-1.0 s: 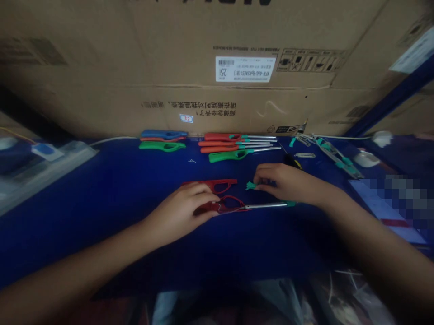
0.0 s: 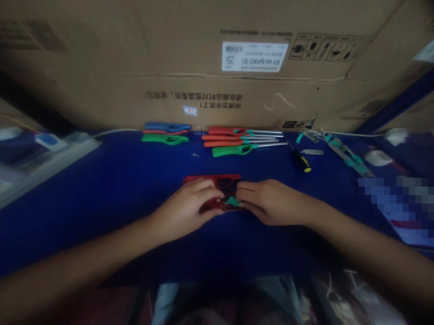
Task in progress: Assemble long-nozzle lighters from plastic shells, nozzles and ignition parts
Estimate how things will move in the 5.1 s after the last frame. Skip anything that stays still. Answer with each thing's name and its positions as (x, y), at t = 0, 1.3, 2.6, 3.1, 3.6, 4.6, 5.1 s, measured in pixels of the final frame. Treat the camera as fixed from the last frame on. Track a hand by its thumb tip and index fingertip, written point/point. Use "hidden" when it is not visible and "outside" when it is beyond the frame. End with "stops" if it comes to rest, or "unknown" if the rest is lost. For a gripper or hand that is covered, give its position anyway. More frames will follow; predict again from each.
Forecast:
thin metal ignition part with wire: (312, 152) (312, 152) (312, 152) (312, 152) (287, 160) (221, 183) (219, 188)
left hand: (222, 209)/(226, 200) (221, 209)/(226, 201) (223, 209)/(230, 195) (220, 208)/(235, 199) (219, 208)/(235, 200) (221, 192)/(228, 181) (222, 192)/(223, 192)
right hand: (243, 205)/(243, 208) (244, 208)/(239, 212) (245, 209)/(241, 210) (270, 157)/(264, 154) (313, 156)/(312, 152) (232, 203)/(228, 191) (233, 205)/(231, 207)

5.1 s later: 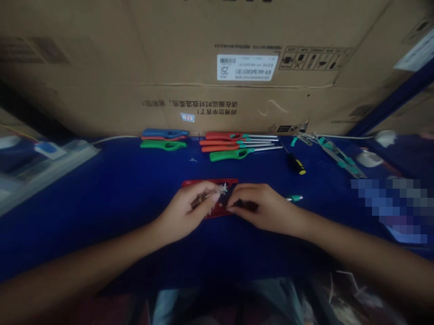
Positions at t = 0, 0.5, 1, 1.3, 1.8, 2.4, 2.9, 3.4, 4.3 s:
thin metal ignition part with wire: (216, 192) (223, 201) (222, 197) (223, 197) (223, 197) (224, 199) (224, 199) (224, 200) (224, 196)
left hand: (219, 196)/(221, 196) (224, 202)/(223, 210) (221, 200)/(224, 203) (221, 201)/(224, 203) (221, 202)/(224, 204) (222, 203)/(225, 205) (222, 203)/(225, 203) (223, 205)/(226, 206) (222, 201)/(226, 200)
right hand: (231, 209)/(229, 211) (230, 202)/(232, 201) (233, 201)/(229, 201) (233, 199)/(226, 196) (233, 201)/(230, 201) (231, 203)/(229, 203) (231, 203)/(230, 204) (232, 201)/(231, 205) (231, 196)/(234, 201)

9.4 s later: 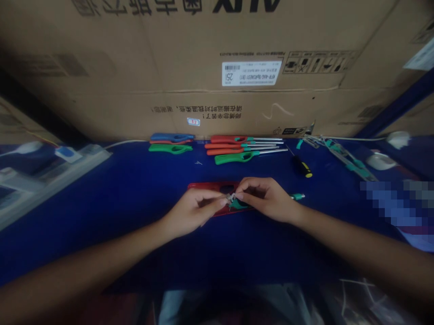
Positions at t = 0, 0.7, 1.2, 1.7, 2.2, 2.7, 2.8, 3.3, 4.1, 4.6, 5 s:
thin metal ignition part with wire: (230, 197) (230, 196) (227, 209) (224, 210) (223, 210) (224, 209) (225, 209) (224, 209) (225, 206) stops
left hand: (230, 201)/(232, 202) (228, 200)/(230, 202) (222, 210)/(224, 211) (219, 213)/(222, 212) (219, 211)/(221, 213) (219, 211)/(220, 212) (219, 211)/(221, 211) (220, 212)/(223, 213) stops
right hand: (235, 195)/(237, 199) (235, 196)/(236, 200) (237, 191)/(236, 194) (240, 196)/(231, 196) (243, 220)/(226, 208) (240, 222)/(225, 207) (240, 218)/(225, 201) (243, 221)/(225, 205) (250, 208)/(247, 207) (248, 209)/(246, 208) (251, 204)/(246, 206)

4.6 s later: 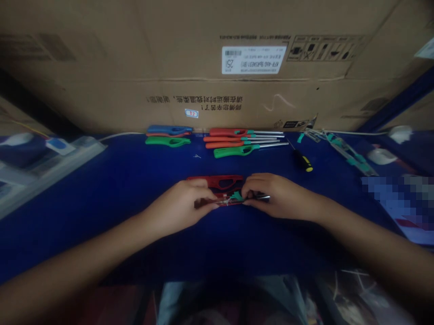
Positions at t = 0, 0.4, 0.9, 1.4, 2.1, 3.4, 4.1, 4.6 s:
red lighter body with long metal nozzle: (233, 200) (233, 199) (234, 197) (235, 196) (236, 196) (235, 197) (234, 193) (233, 186)
red lighter half-shell cover: (216, 181) (216, 181) (216, 181) (221, 176) (228, 182) (228, 194) (228, 191) (228, 184)
left hand: (219, 205)/(225, 204) (218, 205)/(224, 204) (218, 202)/(223, 199) (203, 185)/(215, 179) (213, 189)/(222, 173) (216, 204)/(222, 191) (218, 198)/(220, 191) (216, 192)/(217, 184)
right hand: (247, 203)/(246, 202) (250, 198)/(246, 200) (253, 185)/(234, 187) (250, 182)/(244, 183) (249, 176)/(241, 169) (245, 203)/(239, 188) (244, 197)/(242, 192) (251, 185)/(250, 183)

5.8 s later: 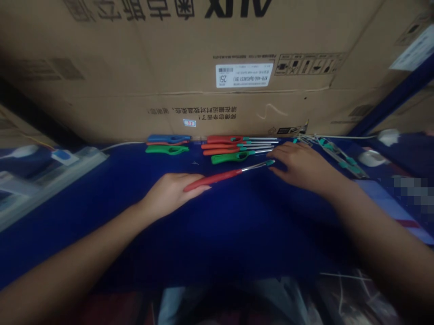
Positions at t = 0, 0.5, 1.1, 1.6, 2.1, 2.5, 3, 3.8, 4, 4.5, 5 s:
red lighter body with long metal nozzle: (220, 178) (222, 182) (220, 184) (224, 192) (235, 200) (235, 201) (230, 204) (247, 207) (252, 209) (250, 208) (247, 209)
red lighter half-shell cover: (214, 179) (215, 183) (214, 184) (218, 191) (228, 198) (228, 199) (224, 202) (241, 206) (247, 208) (245, 208) (244, 209)
small green plastic trigger: hidden hidden (226, 181) (231, 191) (239, 199) (240, 200) (245, 203) (254, 206) (260, 207) stops
black and yellow screwdriver: (294, 164) (294, 164) (294, 164) (294, 164) (292, 154) (288, 145) (230, 178) (253, 147) (256, 157) (248, 167) (248, 180)
tiny silver screw: (195, 163) (195, 163) (195, 163) (195, 163) (195, 163) (195, 163) (195, 163) (216, 172) (222, 185) (219, 200) (224, 218)
left hand: (208, 189)/(207, 183) (210, 193)/(211, 189) (210, 181)/(209, 198) (215, 199)/(213, 201) (214, 205)/(221, 190) (214, 207)/(222, 195) (215, 211)/(226, 200) (225, 219)/(235, 202) (226, 217)/(230, 198) (221, 204)/(222, 204) (228, 223)/(227, 224)
right hand: (271, 166)/(267, 161) (255, 176)/(252, 175) (249, 185)/(243, 180) (248, 194)/(247, 197) (279, 160)/(287, 153) (282, 150)/(284, 141) (231, 182)/(222, 171) (260, 136)/(253, 144) (267, 137)/(258, 151) (255, 147)/(250, 161) (249, 168)/(249, 176)

